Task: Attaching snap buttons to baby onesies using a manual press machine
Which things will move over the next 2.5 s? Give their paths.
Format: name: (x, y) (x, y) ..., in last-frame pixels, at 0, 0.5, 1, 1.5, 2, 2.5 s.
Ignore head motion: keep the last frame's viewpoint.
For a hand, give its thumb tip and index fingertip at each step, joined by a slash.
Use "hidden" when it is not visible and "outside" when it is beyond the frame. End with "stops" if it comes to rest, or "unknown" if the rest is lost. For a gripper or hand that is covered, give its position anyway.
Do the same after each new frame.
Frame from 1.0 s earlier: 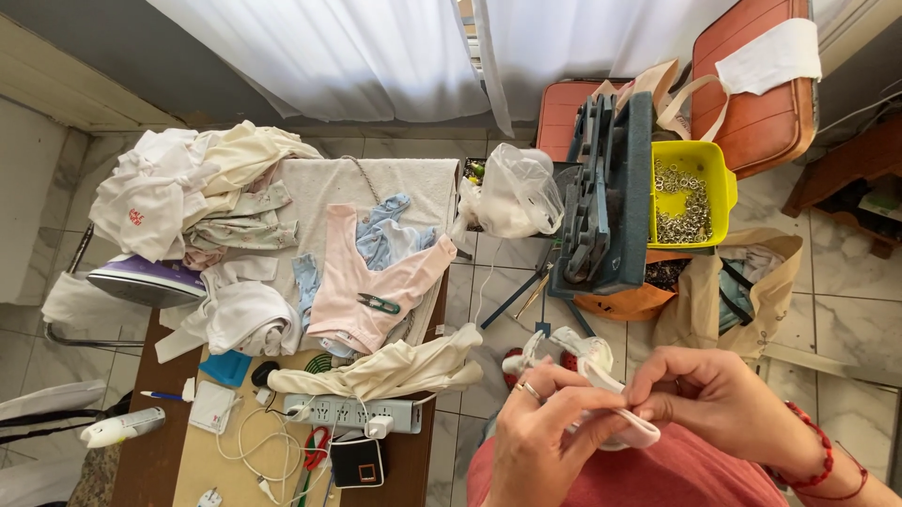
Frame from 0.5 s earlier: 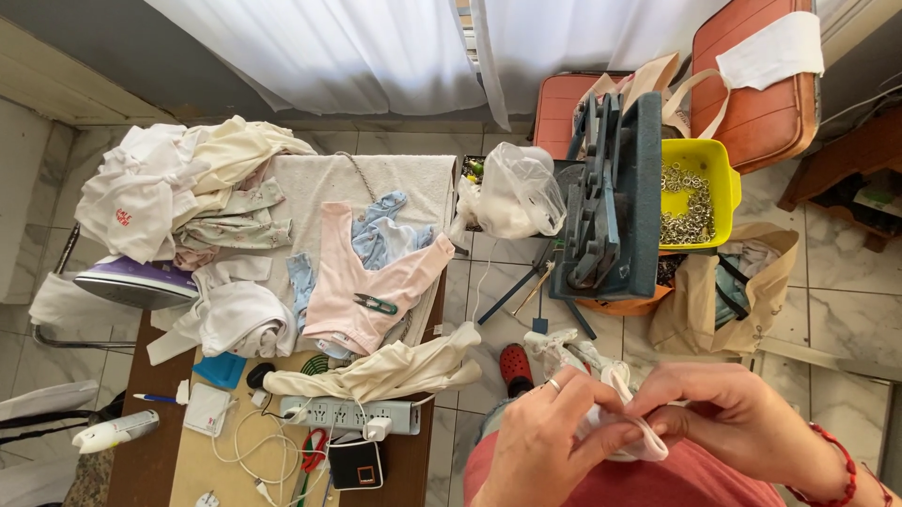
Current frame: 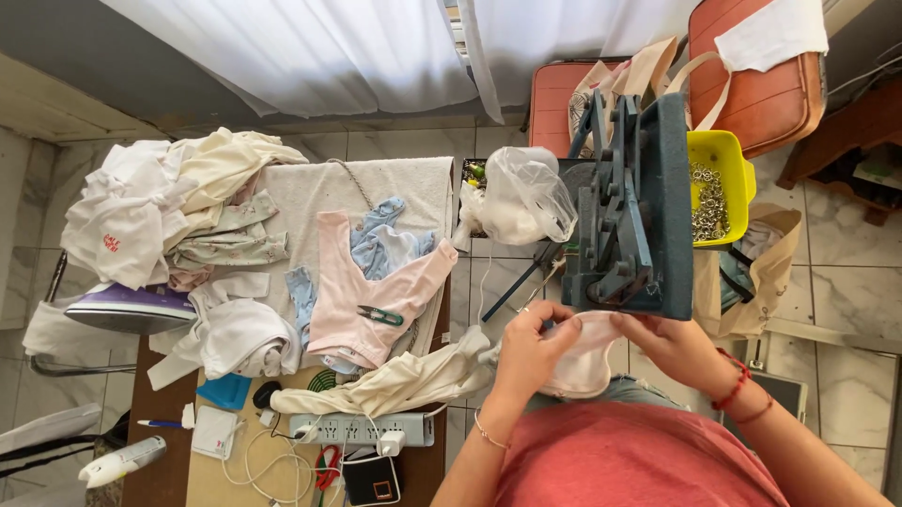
white baby onesie: (581, 358) (582, 331) (618, 388) (617, 371) (628, 373) (602, 357)
left hand: (581, 326)/(576, 324) (593, 354)/(592, 352) (639, 421)/(637, 419) (644, 419)/(663, 408) (656, 434)/(652, 429) (633, 408)/(635, 401)
right hand: (623, 322)/(619, 329) (627, 344)/(617, 357) (660, 417)/(655, 424) (647, 424)/(694, 396) (670, 419)/(695, 406) (656, 417)/(643, 404)

